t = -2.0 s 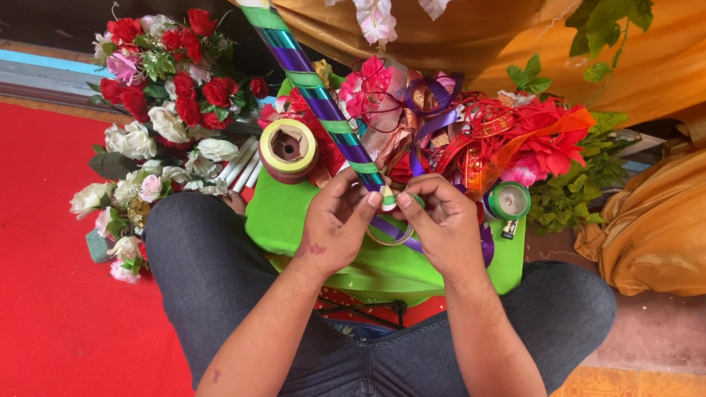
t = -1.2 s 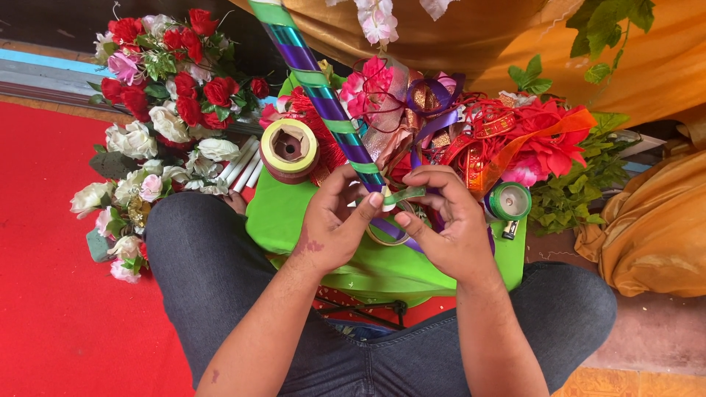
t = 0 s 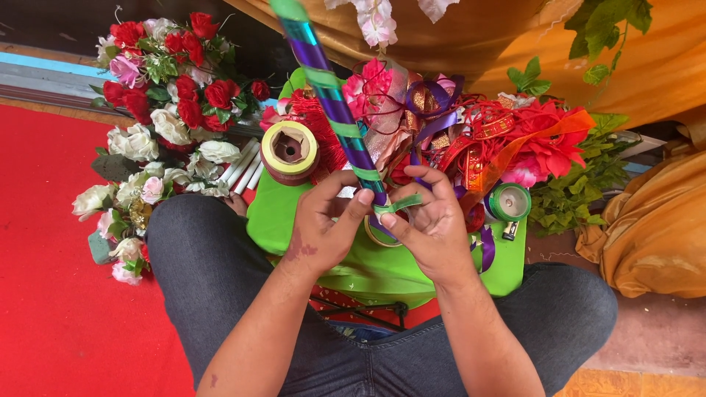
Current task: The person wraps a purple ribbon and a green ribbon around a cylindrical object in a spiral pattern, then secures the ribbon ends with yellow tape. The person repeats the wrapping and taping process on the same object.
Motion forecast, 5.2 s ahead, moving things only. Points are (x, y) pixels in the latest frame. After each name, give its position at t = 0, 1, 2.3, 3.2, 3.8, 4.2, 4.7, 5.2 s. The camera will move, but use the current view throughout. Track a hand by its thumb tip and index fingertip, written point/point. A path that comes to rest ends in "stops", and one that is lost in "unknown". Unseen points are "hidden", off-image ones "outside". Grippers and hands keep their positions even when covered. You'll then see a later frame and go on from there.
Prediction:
tube wrapped in purple and green ribbon: (336, 110) (295, 121) (411, 180) (433, 201) (418, 182) (437, 193) (430, 178) (424, 172)
yellow masking tape roll: (385, 228) (389, 221) (379, 175) (382, 179) (392, 178) stops
left hand: (363, 194)/(370, 184) (332, 176)/(343, 166) (397, 210)/(396, 215) (393, 214)/(396, 219) (397, 212)/(397, 220) (391, 213)/(396, 220) (394, 210)/(396, 214) (388, 211)/(390, 210)
right hand: (383, 218)/(409, 169) (379, 257)/(381, 239) (411, 197)/(416, 198) (422, 197)/(419, 196) (419, 205)/(421, 204) (421, 202)/(423, 201) (412, 211)/(422, 209) (408, 202)/(414, 200)

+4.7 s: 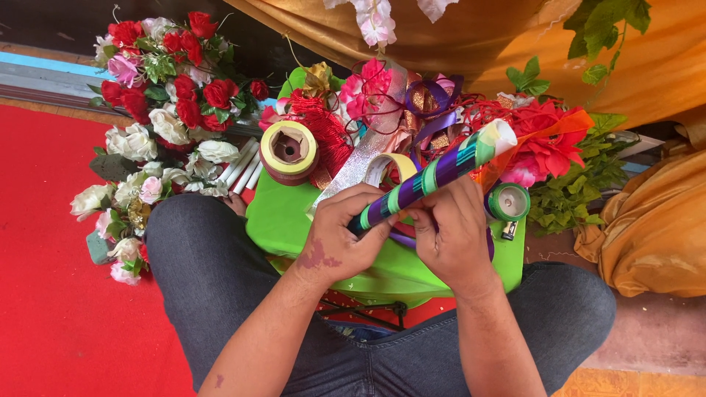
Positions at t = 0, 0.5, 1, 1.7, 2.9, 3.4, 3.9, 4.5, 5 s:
tube wrapped in purple and green ribbon: (430, 179) (424, 172) (436, 183) (420, 164) (405, 160) (397, 152) (288, 120) (307, 123) (384, 99)
yellow masking tape roll: (392, 179) (389, 180) (392, 183) (389, 188) (399, 204) (402, 217) (385, 228) stops
left hand: (394, 211)/(396, 214) (387, 211)/(390, 211) (389, 213)/(394, 209) (386, 208)/(388, 210) (383, 213)/(384, 219) (367, 202)/(378, 192) (311, 170)/(335, 146) (322, 182)/(352, 152) (376, 215)/(377, 175)
right hand: (412, 212)/(421, 210) (408, 202)/(414, 201) (408, 208)/(422, 211) (410, 200)/(402, 198) (409, 211)/(408, 218) (422, 235)/(440, 188) (385, 253)/(387, 224) (367, 241)/(393, 183) (389, 219)/(429, 168)

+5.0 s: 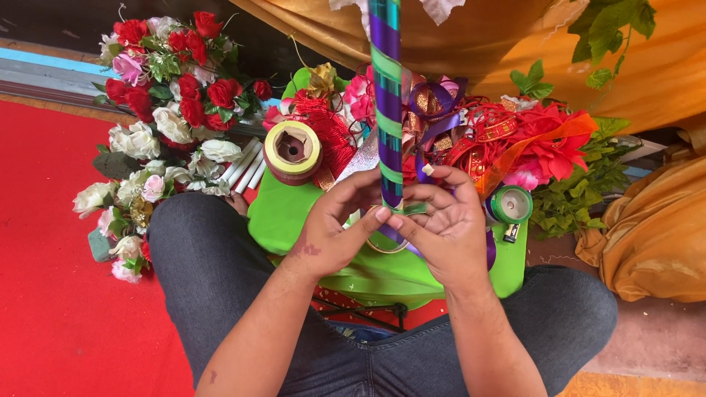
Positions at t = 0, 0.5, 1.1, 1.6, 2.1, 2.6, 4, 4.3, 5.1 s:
tube wrapped in purple and green ribbon: (387, 99) (363, 94) (363, 96) (350, 98) (342, 99) (339, 99) (348, 106) (352, 107) (366, 114)
left hand: (379, 215)/(380, 175) (374, 203)/(373, 171) (391, 204)/(385, 171) (391, 204)/(382, 173) (389, 203)/(380, 174) (393, 202)/(383, 170) (387, 202)/(385, 168) (390, 201)/(391, 167) (389, 206)/(398, 167)
right hand: (392, 219)/(432, 168) (391, 217)/(432, 175) (405, 206)/(406, 203) (405, 201)/(406, 199) (402, 199)/(407, 197) (401, 199)/(408, 196) (407, 214)/(421, 183) (408, 219)/(418, 196) (404, 211)/(408, 203)

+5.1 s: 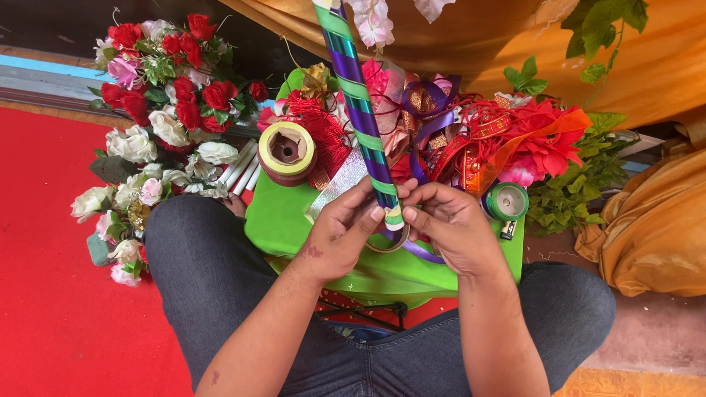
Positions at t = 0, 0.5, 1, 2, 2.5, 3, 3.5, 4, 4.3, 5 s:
tube wrapped in purple and green ribbon: (361, 114) (354, 113) (343, 118) (345, 112) (335, 110) (359, 110) (334, 108) (329, 104) (339, 104) (383, 114)
left hand: (384, 204)/(393, 166) (383, 210)/(384, 162) (376, 211)/(379, 165) (374, 201)/(376, 158) (373, 200)/(373, 161) (372, 201)/(370, 173) (392, 219)/(381, 166) (386, 210)/(374, 163) (390, 215)/(378, 166) (375, 210)/(378, 174)
right hand: (400, 210)/(404, 202) (404, 209)/(400, 207) (402, 209)/(403, 209) (392, 210)/(395, 207) (400, 209)/(396, 203) (397, 214)/(404, 200) (395, 216)/(408, 196) (389, 213)/(400, 200) (397, 211)/(403, 202) (396, 224)/(386, 215)

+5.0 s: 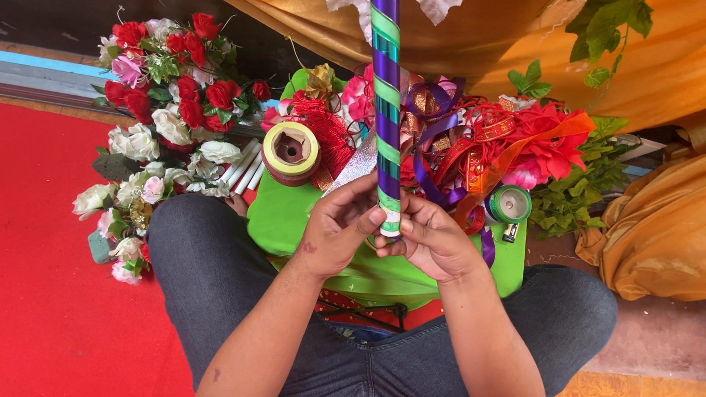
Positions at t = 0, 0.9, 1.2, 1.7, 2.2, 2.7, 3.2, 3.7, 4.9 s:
tube wrapped in purple and green ribbon: (387, 115) (379, 113) (375, 112) (380, 112) (363, 106) (348, 165) (338, 183) (333, 193) (340, 202)
left hand: (377, 211)/(381, 174) (388, 215)/(385, 167) (386, 214)/(386, 167) (389, 216)/(383, 162) (389, 210)/(388, 167) (411, 225)/(418, 220) (431, 226)/(426, 185) (432, 223)/(429, 207) (424, 203)/(421, 193)
right hand: (399, 225)/(388, 216) (403, 215)/(398, 215) (405, 214)/(401, 213) (400, 211)/(396, 210) (403, 211)/(406, 207) (448, 212)/(459, 202) (438, 220)/(449, 208) (436, 217)/(444, 205) (429, 204)/(437, 185)

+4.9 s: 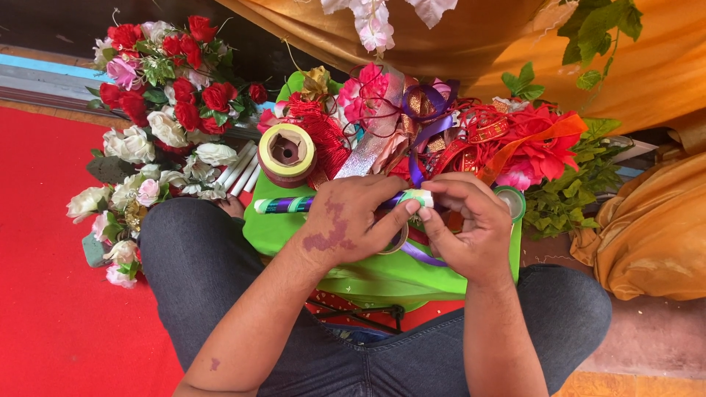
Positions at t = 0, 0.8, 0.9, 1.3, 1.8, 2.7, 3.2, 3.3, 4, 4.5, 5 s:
tube wrapped in purple and green ribbon: (331, 203) (359, 182) (356, 180) (381, 183) (366, 179) (380, 197) (380, 198) (384, 203) (387, 211) (386, 212) (385, 205)
yellow masking tape roll: (386, 235) (386, 214) (393, 204) (430, 177) (405, 185) (383, 236) (387, 236) (397, 238) (405, 246) (406, 248) (384, 243)
left hand: (414, 204)/(412, 194) (356, 163)/(370, 186) (353, 163)/(367, 188) (374, 175)/(408, 191) (353, 172)/(394, 181) (379, 181)/(380, 224) (378, 178)/(383, 223) (382, 181)/(386, 224) (386, 189)/(381, 230) (386, 189)/(383, 234) (375, 184)/(367, 227)
right hand: (420, 205)/(427, 186) (392, 241)/(387, 226) (400, 238)/(401, 218) (413, 220)/(433, 200) (387, 225)/(392, 199) (389, 252)/(398, 246) (390, 246)/(402, 245) (395, 243)/(409, 246) (394, 249)/(418, 253) (396, 251)/(423, 256) (408, 239)/(404, 238)

